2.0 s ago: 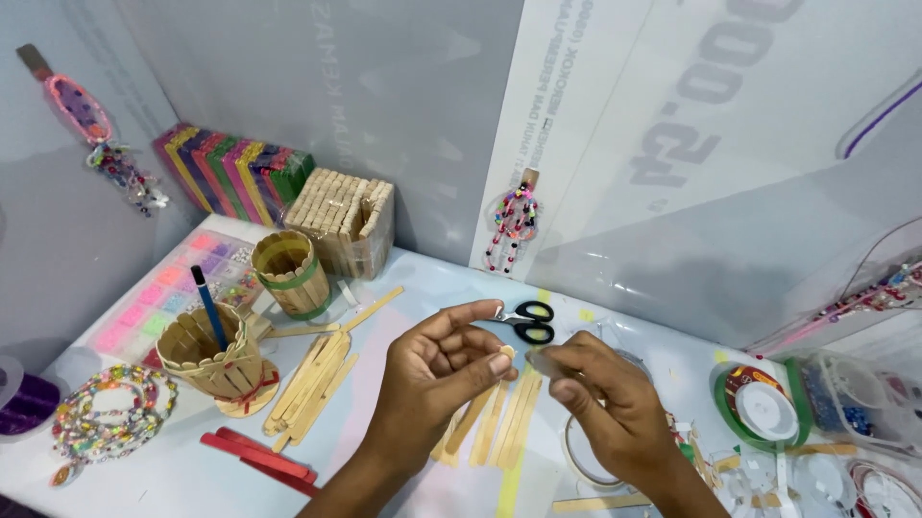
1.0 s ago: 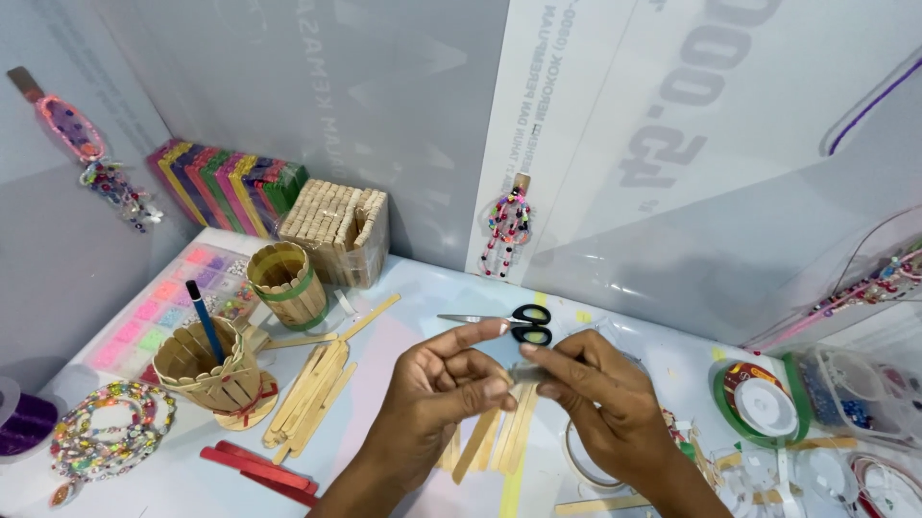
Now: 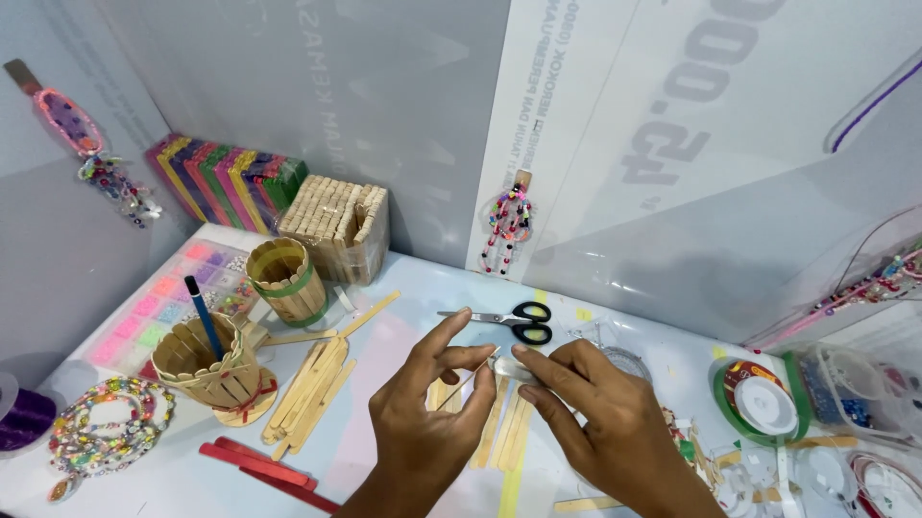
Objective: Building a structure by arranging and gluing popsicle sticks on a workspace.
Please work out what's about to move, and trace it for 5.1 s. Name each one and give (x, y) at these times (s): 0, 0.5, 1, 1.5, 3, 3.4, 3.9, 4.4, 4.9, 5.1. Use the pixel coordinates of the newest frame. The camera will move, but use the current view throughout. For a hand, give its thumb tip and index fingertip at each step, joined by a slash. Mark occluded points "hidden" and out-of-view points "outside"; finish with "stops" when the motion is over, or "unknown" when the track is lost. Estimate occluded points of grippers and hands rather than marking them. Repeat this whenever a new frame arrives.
clear and yellow craft knife: (521, 371) (538, 349) (574, 370) (569, 370) (501, 336) (497, 336) (552, 326) (578, 343) (545, 363) (569, 373)
plain popsicle stick: (465, 380) (466, 378) (515, 387) (519, 394) (470, 406) stops
left hand: (484, 364)/(465, 314) (487, 360)/(462, 314) (534, 391)/(504, 328) (516, 385)/(510, 349) (382, 367)/(386, 367) (386, 372)/(391, 375) (396, 365)/(392, 359) (393, 356)/(405, 352) (396, 372)/(403, 371) (411, 385)/(425, 360)
right hand: (527, 389)/(517, 346) (547, 368)/(542, 327) (530, 377)/(526, 384) (532, 385)/(534, 394) (490, 359)/(485, 362) (488, 358)/(487, 359) (565, 342)/(550, 321) (596, 369)/(576, 342) (532, 402)/(529, 366) (510, 442)/(529, 382)

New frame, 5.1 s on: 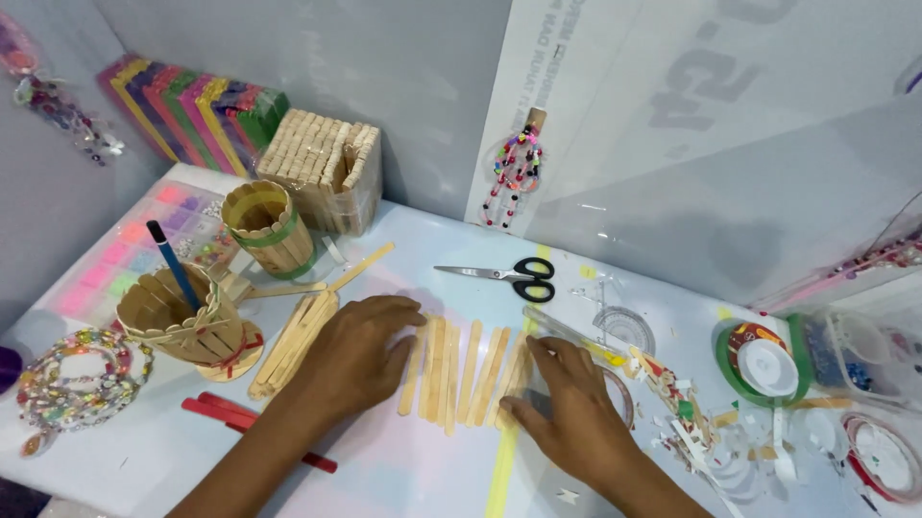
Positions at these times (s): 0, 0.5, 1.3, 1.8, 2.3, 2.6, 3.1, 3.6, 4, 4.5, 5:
plain popsicle stick: (468, 371) (468, 371) (472, 359) hidden hidden hidden hidden hidden hidden (489, 366) (485, 376)
plain popsicle stick: (451, 380) (452, 378) hidden hidden hidden hidden hidden hidden hidden hidden (485, 355)
plain popsicle stick: (436, 370) hidden hidden hidden hidden hidden hidden hidden hidden hidden (471, 342)
left hand: (409, 342)/(423, 317) (453, 396)/(457, 350) (468, 406)/(487, 372) (482, 418)/(498, 369) (491, 430)/(509, 392) (491, 433)/(506, 382) (484, 429)/(496, 374) (478, 413)/(491, 370) (483, 417)/(494, 386) (478, 411)/(478, 376) (481, 408)/(471, 381)
right hand: (510, 401)/(531, 340) (504, 411)/(521, 347) (510, 412)/(521, 355) (517, 408)/(533, 342) (507, 428)/(529, 333) (504, 428)/(522, 338) (504, 435)/(505, 356) (497, 437)/(493, 364) (496, 434)/(495, 365) (496, 432)/(494, 364) (494, 439)/(499, 372)

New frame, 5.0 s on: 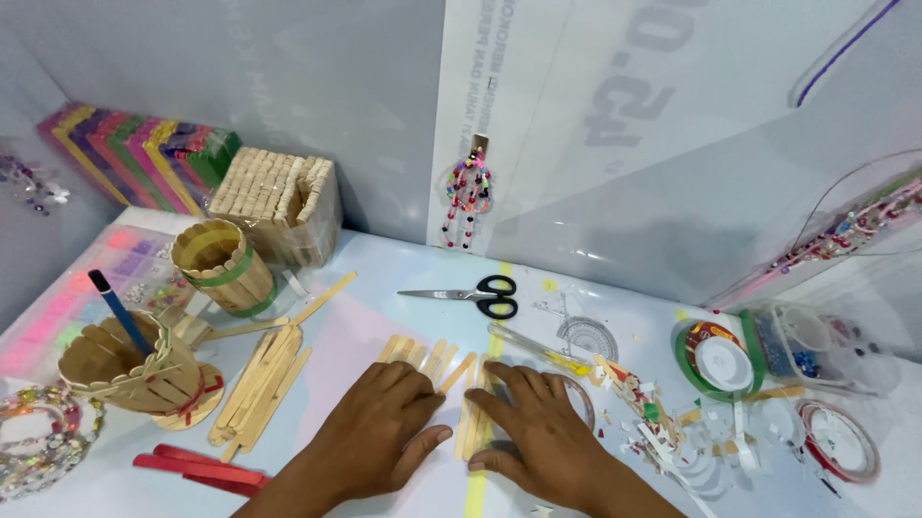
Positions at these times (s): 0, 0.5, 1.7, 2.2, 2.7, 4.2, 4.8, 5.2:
plain popsicle stick: (452, 378) (438, 394) (430, 365) (419, 365) (426, 383) hidden (423, 397) (424, 399)
plain popsicle stick: (436, 367) hidden hidden (407, 358) (414, 381) hidden hidden hidden
left hand: (451, 433)/(439, 406) (411, 404)/(435, 381) (420, 407)/(430, 374) (418, 398)/(419, 375) (408, 398)/(436, 388) (420, 425)/(432, 387) (419, 423)/(436, 381) (420, 424)/(437, 377)
right hand: (466, 463)/(469, 394) (459, 449)/(455, 384) (450, 460)/(441, 382) (449, 485)/(447, 397) (476, 437)/(471, 389) (434, 435)/(423, 395) (443, 445)/(432, 394) (442, 450)/(433, 395)

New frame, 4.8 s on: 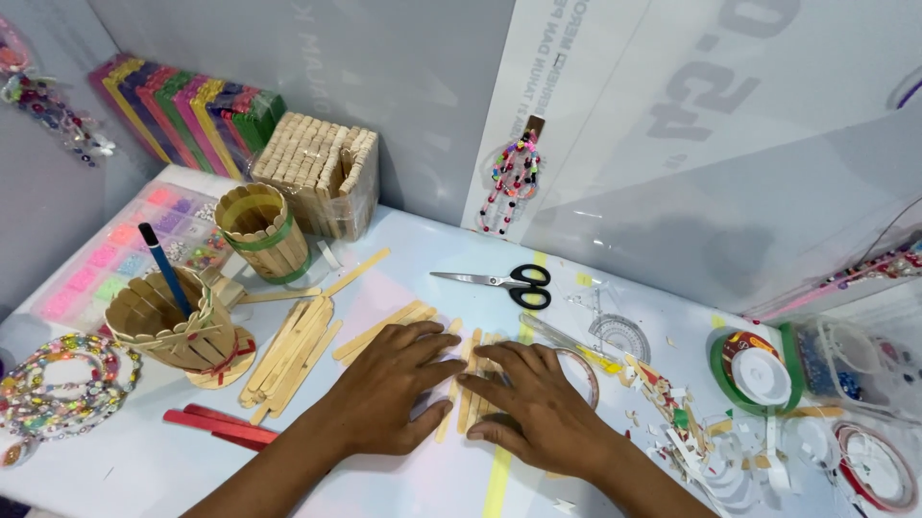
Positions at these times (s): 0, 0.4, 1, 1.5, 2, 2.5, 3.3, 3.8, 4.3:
plain popsicle stick: (449, 380) (451, 382) (457, 379) (462, 381) hidden hidden (430, 359) stops
plain popsicle stick: hidden hidden hidden hidden hidden hidden (410, 372) (419, 356) (422, 355)
plain popsicle stick: (395, 334) (395, 334) (395, 334) (395, 334) (395, 334) (395, 334) (398, 333) (407, 343) (413, 346)
plain popsicle stick: (377, 329) (377, 329) (377, 329) (377, 329) (377, 329) (377, 329) (384, 325) (397, 340) (404, 342)
left hand: (446, 406)/(465, 366) (446, 407)/(466, 362) (454, 401)/(463, 350) (460, 403)/(466, 351) (463, 409)/(471, 353) (466, 417)/(478, 368) (381, 342)/(385, 315) (402, 370)/(395, 348) (410, 375)/(405, 338)
right hand: (470, 430)/(461, 379) (469, 436)/(463, 379) (493, 411)/(492, 353) (491, 440)/(494, 365) (493, 431)/(493, 362) (492, 424)/(493, 361) (509, 422)/(503, 367) (495, 424)/(487, 375) (518, 411)/(509, 363)

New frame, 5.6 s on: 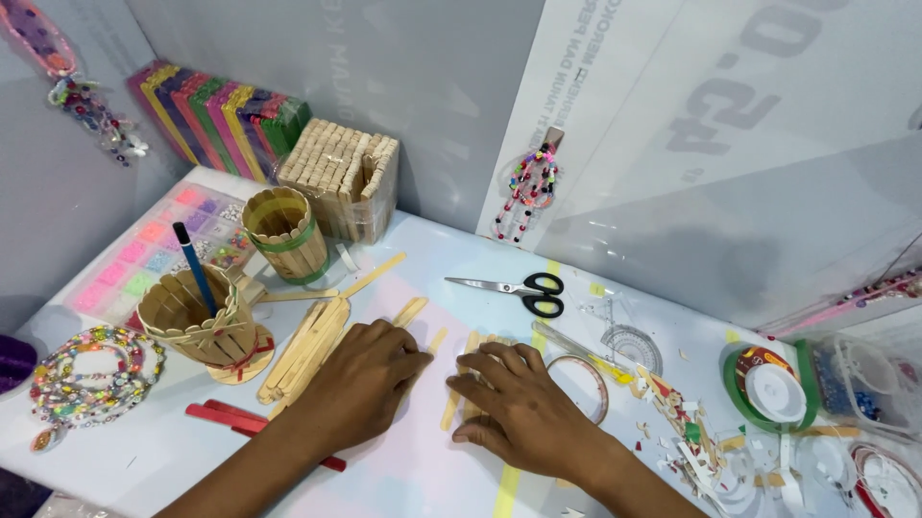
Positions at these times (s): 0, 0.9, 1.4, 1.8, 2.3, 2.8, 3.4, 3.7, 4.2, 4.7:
plain popsicle stick: (429, 353) (452, 382) stops
plain popsicle stick: (396, 324) (395, 334) (395, 334) (395, 334) (395, 334) (393, 329) (393, 346) stops
plain popsicle stick: (390, 324) (388, 332) (388, 332) (388, 332) (388, 332) (387, 327) (391, 327) (394, 320) (392, 318) (385, 299)
left hand: (417, 371)/(431, 360) (456, 392)/(463, 364) (461, 408)/(470, 373) (458, 412)/(466, 373) (465, 425)/(483, 391) (401, 344)/(383, 325) (377, 336)/(384, 348) (383, 328)/(387, 326) (388, 325)/(393, 323) (380, 302)/(381, 306)
right hand: (452, 435)/(452, 386) (514, 405)/(506, 371) (513, 404)/(505, 371) (511, 401)/(511, 360) (510, 399)/(508, 361) (517, 397)/(512, 355) (541, 395)/(534, 354) (552, 394)/(544, 353) stops

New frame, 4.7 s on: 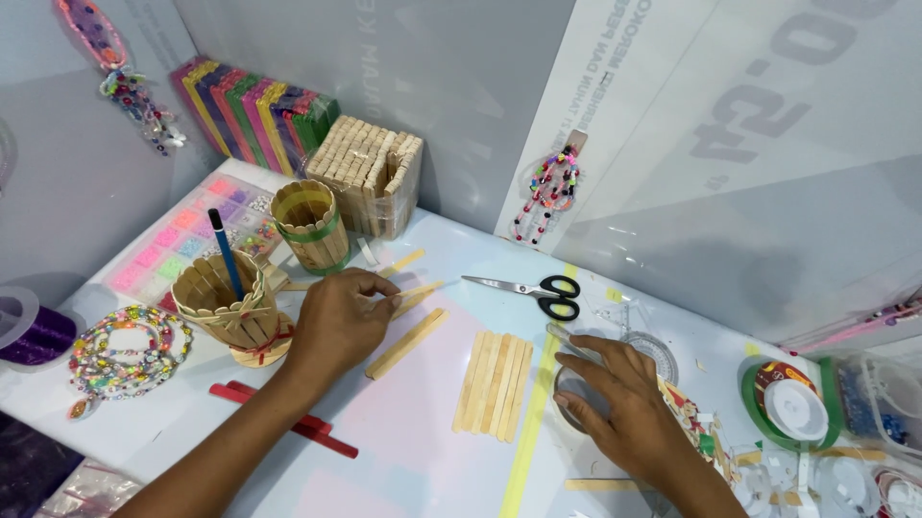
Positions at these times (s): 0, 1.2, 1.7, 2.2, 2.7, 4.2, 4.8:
plain popsicle stick: (405, 344) (452, 377) stops
left hand: (397, 298)/(397, 302) (457, 401)/(467, 351) (452, 397)/(465, 353) (457, 402)/(468, 353) (410, 347)/(408, 322) (408, 308)/(410, 290) (387, 329)/(395, 326)
right hand: (564, 400)/(558, 358) (520, 406)/(525, 359) (527, 405)/(530, 358) (527, 406)/(531, 358) (534, 405)/(534, 360) (542, 403)/(540, 361) (544, 404)/(542, 363)

